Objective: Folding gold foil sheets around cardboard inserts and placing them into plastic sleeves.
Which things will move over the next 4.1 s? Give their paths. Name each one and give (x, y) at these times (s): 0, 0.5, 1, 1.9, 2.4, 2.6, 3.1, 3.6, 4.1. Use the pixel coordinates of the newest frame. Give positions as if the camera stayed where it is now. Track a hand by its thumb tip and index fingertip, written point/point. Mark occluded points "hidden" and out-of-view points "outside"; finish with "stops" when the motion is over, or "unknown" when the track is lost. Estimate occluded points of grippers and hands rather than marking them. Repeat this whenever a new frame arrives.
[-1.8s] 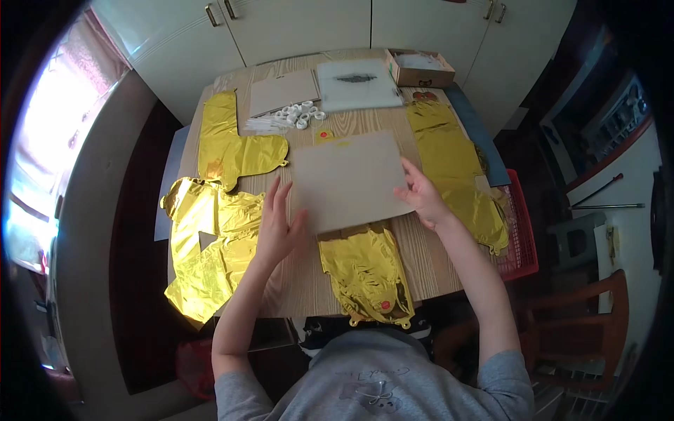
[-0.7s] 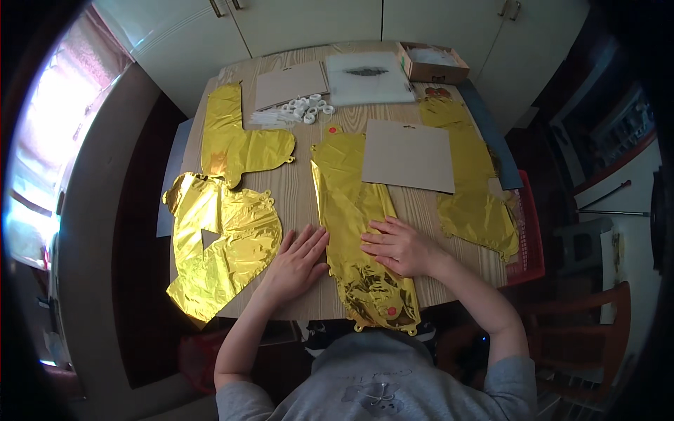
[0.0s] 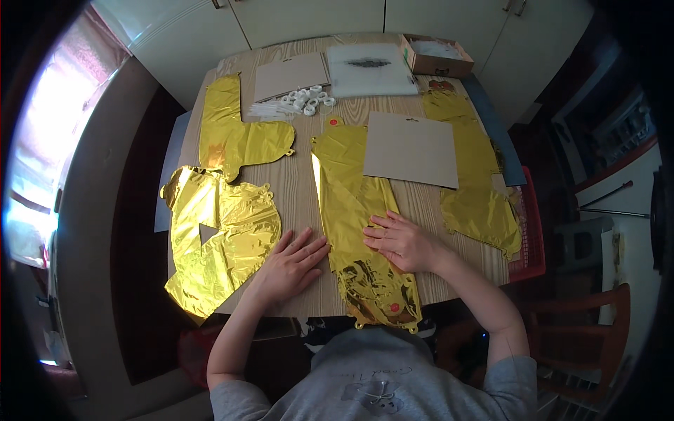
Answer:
left hand: (319, 272)/(326, 244) (319, 283)/(329, 258) (326, 292)/(337, 267) (312, 192)/(318, 170) (318, 189)/(313, 157) (322, 204)/(312, 156) (323, 217)/(312, 157) stops

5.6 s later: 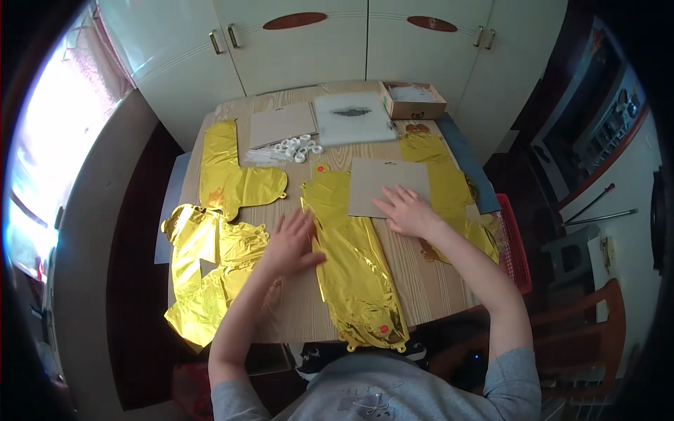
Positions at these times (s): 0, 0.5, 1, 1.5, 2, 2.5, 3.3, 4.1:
cardboard insert with printed front: (390, 188) (349, 220) (335, 234) stops
left hand: (323, 259)/(312, 216) (304, 219)/(308, 215) (304, 237)/(286, 215) (319, 258)/(319, 230) (325, 257)/(330, 237) (326, 258)/(336, 246) stops
right hand: (390, 219)/(379, 198) (365, 247)/(361, 236) (370, 242)/(362, 223) (369, 237)/(365, 219) (366, 249)/(365, 225) (366, 249)/(366, 224) (419, 345)/(384, 313) (392, 312)/(383, 305)

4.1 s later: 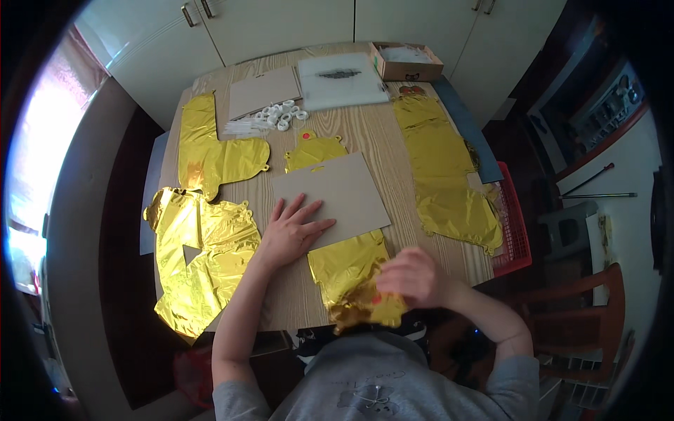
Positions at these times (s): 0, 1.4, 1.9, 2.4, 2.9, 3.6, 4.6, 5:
cardboard insert with printed front: (330, 202) (333, 228) (331, 230) (331, 231) (333, 229) (330, 231) (336, 243) (363, 200)
long gold foil balloon stack: (350, 256) (331, 221) (331, 220) (331, 217) (332, 217) (333, 214) (335, 228) (336, 234)
left hand: (318, 232)/(331, 222) (356, 303)/(350, 276) (373, 305)/(364, 262) (378, 301)/(360, 252) (379, 301)/(366, 256) (383, 305)/(371, 263) (382, 316)/(374, 272) (378, 319)/(372, 276)
right hand: (391, 293)/(381, 286) (353, 201)/(350, 189) (350, 196)/(351, 182) (372, 260)/(362, 192) (356, 205)/(359, 171) (331, 255)/(310, 239) (343, 179)/(351, 173) (370, 138)/(379, 133)

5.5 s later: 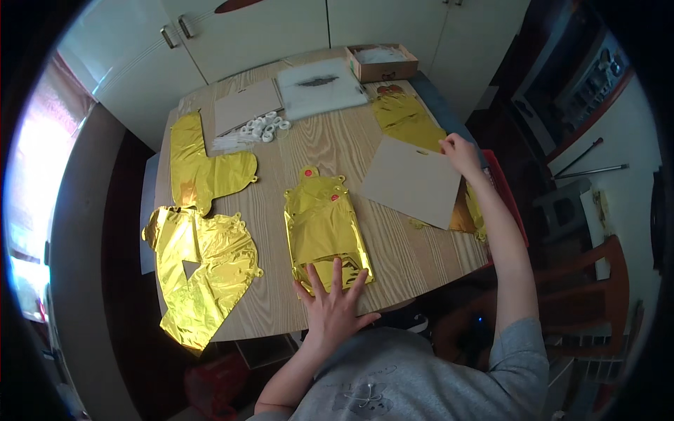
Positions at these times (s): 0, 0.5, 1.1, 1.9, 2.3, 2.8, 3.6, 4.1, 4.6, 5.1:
cardboard insert with printed front: (413, 181) (402, 183) (402, 183) (402, 183) (402, 183) (402, 183) (402, 183) (400, 183) (369, 196) (339, 297)
long gold foil balloon stack: (325, 232) (324, 229) (312, 232) (301, 231) (305, 234) (303, 236) (310, 233) (310, 240) (311, 232) (311, 232)
left hand: (376, 317)/(364, 274) (375, 318)/(363, 273) (379, 318)/(366, 273) (378, 319)/(369, 272) (377, 319)/(367, 272) (378, 317)/(368, 270) (376, 318)/(367, 272) (379, 314)/(358, 270) (341, 306)/(297, 264) (294, 291)/(283, 269)
right hand: (441, 140)/(447, 142) (362, 246)/(350, 222) (349, 236)/(335, 210) (306, 245)/(288, 223) (295, 227)/(284, 206) (296, 260)/(282, 207) (297, 183)/(295, 140) (416, 190)/(411, 138) (415, 220)/(405, 207) (359, 337)/(342, 324)

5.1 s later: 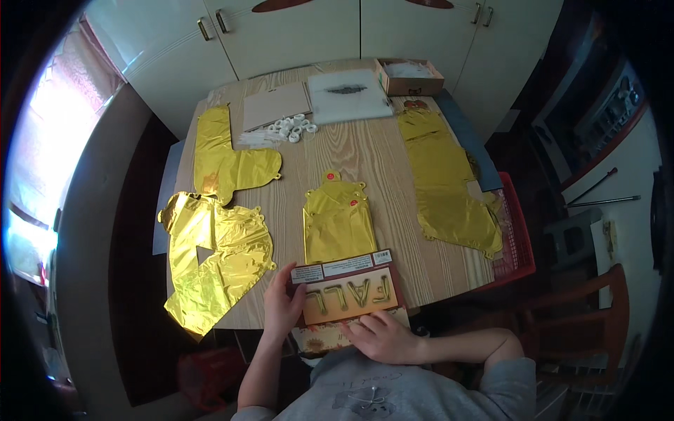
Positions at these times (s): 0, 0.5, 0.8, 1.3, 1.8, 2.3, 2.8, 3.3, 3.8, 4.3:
cardboard insert with printed front: (348, 298) (340, 279) (339, 270) stops
long gold foil balloon stack: (338, 227) (338, 227) (338, 227) (332, 200) (329, 202) (325, 201) (320, 205) (319, 212) (321, 237) (334, 237)
left hand: (304, 288)/(296, 266) (298, 260)/(294, 246) (299, 253)/(292, 236) unknown
right hand: (362, 340)/(347, 325) (362, 291)/(366, 249) (361, 275)/(364, 233) (365, 239)/(368, 208) (351, 214)/(351, 176) (351, 208)/(351, 184) (353, 214)/(353, 203) (354, 218)/(354, 210) (366, 245)/(355, 241) (364, 249)/(357, 244)

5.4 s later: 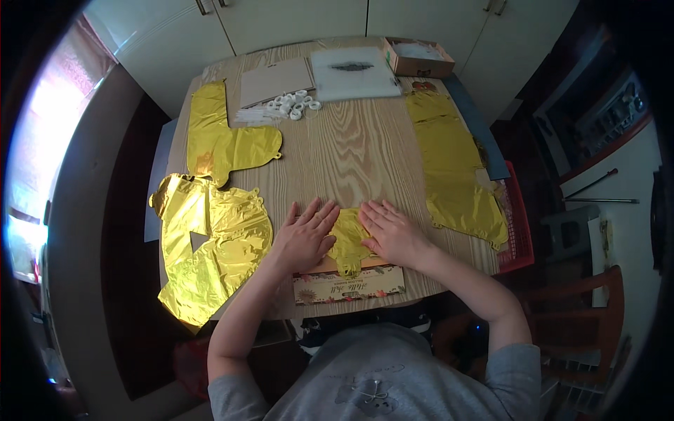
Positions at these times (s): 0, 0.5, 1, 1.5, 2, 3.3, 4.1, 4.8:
left hand: (332, 238)/(334, 207) (364, 236)/(375, 202) (360, 230)/(375, 198) (360, 219)/(375, 195) (357, 215)/(375, 192) (364, 242)/(383, 227) unknown
right hand: (366, 240)/(362, 215) (361, 254)/(362, 225) (348, 259)/(355, 226) (354, 238)/(354, 233) (347, 236)/(346, 231) (349, 298)/(353, 263) (379, 216)/(379, 212) (380, 229)/(379, 211)

